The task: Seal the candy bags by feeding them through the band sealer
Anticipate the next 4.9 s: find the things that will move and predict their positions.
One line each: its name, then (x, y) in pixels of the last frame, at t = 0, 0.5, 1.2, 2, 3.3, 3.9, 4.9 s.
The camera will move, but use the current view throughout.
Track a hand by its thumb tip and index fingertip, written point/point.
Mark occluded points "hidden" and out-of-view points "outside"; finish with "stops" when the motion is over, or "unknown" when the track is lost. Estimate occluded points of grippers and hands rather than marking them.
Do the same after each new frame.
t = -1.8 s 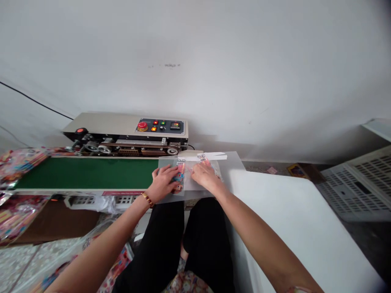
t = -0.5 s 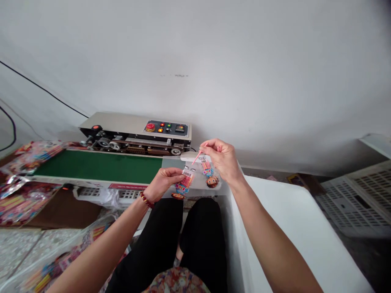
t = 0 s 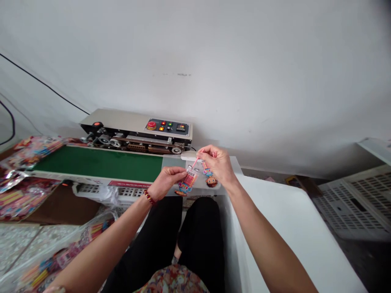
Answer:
clear candy bag with cartoon print: (187, 180) (188, 180) (184, 177) (182, 169) (92, 154) hidden hidden
clear candy bag with cartoon print: (209, 175) hidden hidden (207, 170) (190, 168) (169, 165) (85, 151)
clear candy bag with cartoon print: hidden hidden hidden hidden (209, 178) (202, 171) (192, 170)
left hand: (191, 173)/(191, 174) (192, 171)/(192, 174) (189, 168)/(189, 172) (183, 171)/(188, 159) (189, 172)/(193, 163) (167, 165)/(171, 159) (192, 174)/(196, 164)
right hand: (197, 152)/(198, 154) (191, 165)/(193, 172) (189, 164)/(191, 167) (208, 165)/(205, 166) (192, 155)/(188, 156) (203, 173)/(201, 167) (195, 156)/(191, 158)

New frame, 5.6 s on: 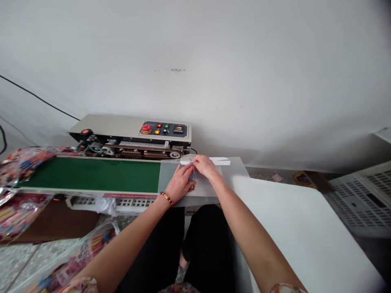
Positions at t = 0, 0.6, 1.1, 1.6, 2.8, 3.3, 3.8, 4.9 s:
clear candy bag with cartoon print: (191, 176) (192, 174) (178, 173) (128, 172) hidden hidden hidden hidden
left hand: (193, 181)/(195, 166) (193, 180)/(195, 168) (178, 178)/(182, 166) (143, 189)/(146, 181) outside (79, 268)/(77, 269) (98, 263)/(90, 267) (121, 275)/(114, 279)
right hand: (196, 163)/(194, 164) (197, 161)/(195, 159) (192, 173)/(189, 172) (194, 181)/(185, 186) (111, 248)/(114, 240) (121, 241)/(121, 236) (138, 235)/(135, 232) (139, 233)/(134, 231)

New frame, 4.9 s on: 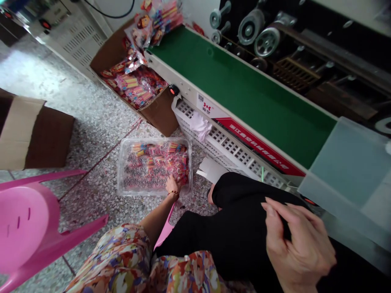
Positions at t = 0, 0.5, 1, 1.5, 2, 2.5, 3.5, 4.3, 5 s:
stack of candy bags: (178, 173) (172, 176) (164, 179) (190, 165) outside outside outside outside outside
clear candy bag with cartoon print: hidden hidden hidden hidden hidden hidden outside (284, 88) (284, 88)
clear candy bag with cartoon print: hidden hidden hidden hidden hidden hidden hidden (376, 170) (285, 84)
right hand: (269, 205)/(265, 199) (270, 204)/(266, 200) (266, 201)/(261, 198) (176, 191)/(170, 170) outside outside outside outside outside

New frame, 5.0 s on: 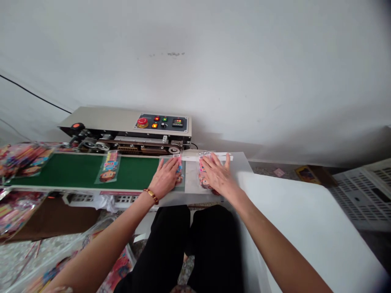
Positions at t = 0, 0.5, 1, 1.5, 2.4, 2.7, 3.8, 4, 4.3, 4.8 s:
clear candy bag with cartoon print: (179, 173) (126, 167) (126, 167) (126, 167) hidden hidden hidden hidden hidden hidden
clear candy bag with cartoon print: hidden (195, 176) (179, 171) (183, 172) (97, 165) (97, 165) hidden hidden hidden hidden
clear candy bag with cartoon print: hidden hidden hidden hidden (173, 170) (144, 167) (144, 167) hidden hidden hidden
clear candy bag with cartoon print: hidden hidden hidden hidden hidden (189, 172) (106, 165) (106, 165) (106, 165) hidden
clear candy bag with cartoon print: hidden hidden hidden hidden hidden hidden (192, 171) (179, 168) (148, 168) (148, 168)
clear candy bag with cartoon print: hidden hidden hidden hidden hidden hidden hidden hidden (191, 172) (181, 168)
left hand: (177, 173)/(181, 163) (191, 173)/(195, 164) (178, 171)/(182, 161) (182, 170)/(185, 160) (171, 172)/(175, 162) (174, 171)/(179, 164) (190, 176)/(194, 165) (175, 174)/(180, 164) (174, 172)/(178, 166) (178, 173)/(183, 163)
right hand: (203, 170)/(199, 161) (203, 168)/(199, 161) (202, 170)/(198, 161) (203, 171)/(199, 162) (196, 170)/(192, 162) (190, 167)/(187, 160) (211, 171)/(207, 163) (202, 172)/(198, 163) (190, 166)/(186, 159) (207, 173)/(202, 163)

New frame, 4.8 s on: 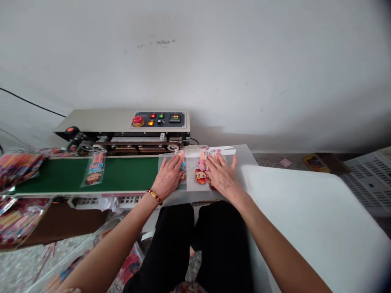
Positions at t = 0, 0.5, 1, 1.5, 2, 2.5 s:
clear candy bag with cartoon print: (181, 165) (128, 168) (128, 168) hidden hidden hidden
clear candy bag with cartoon print: (201, 168) (189, 164) (179, 167) (123, 168) stops
clear candy bag with cartoon print: hidden hidden (198, 171) (188, 167) (146, 164) (93, 167)
clear candy bag with cartoon print: hidden hidden (220, 166) (218, 166) (186, 169) (174, 167)
left hand: (179, 171)/(183, 160) (183, 169)/(191, 159) (177, 171)/(183, 157) (189, 174)/(194, 162) (164, 169)/(169, 161) (175, 173)/(178, 163)
right hand: (209, 169)/(203, 159) (200, 167)/(196, 159) (194, 167)/(192, 160) (211, 166)/(207, 158) (185, 168)/(181, 160) (216, 180)/(211, 174)

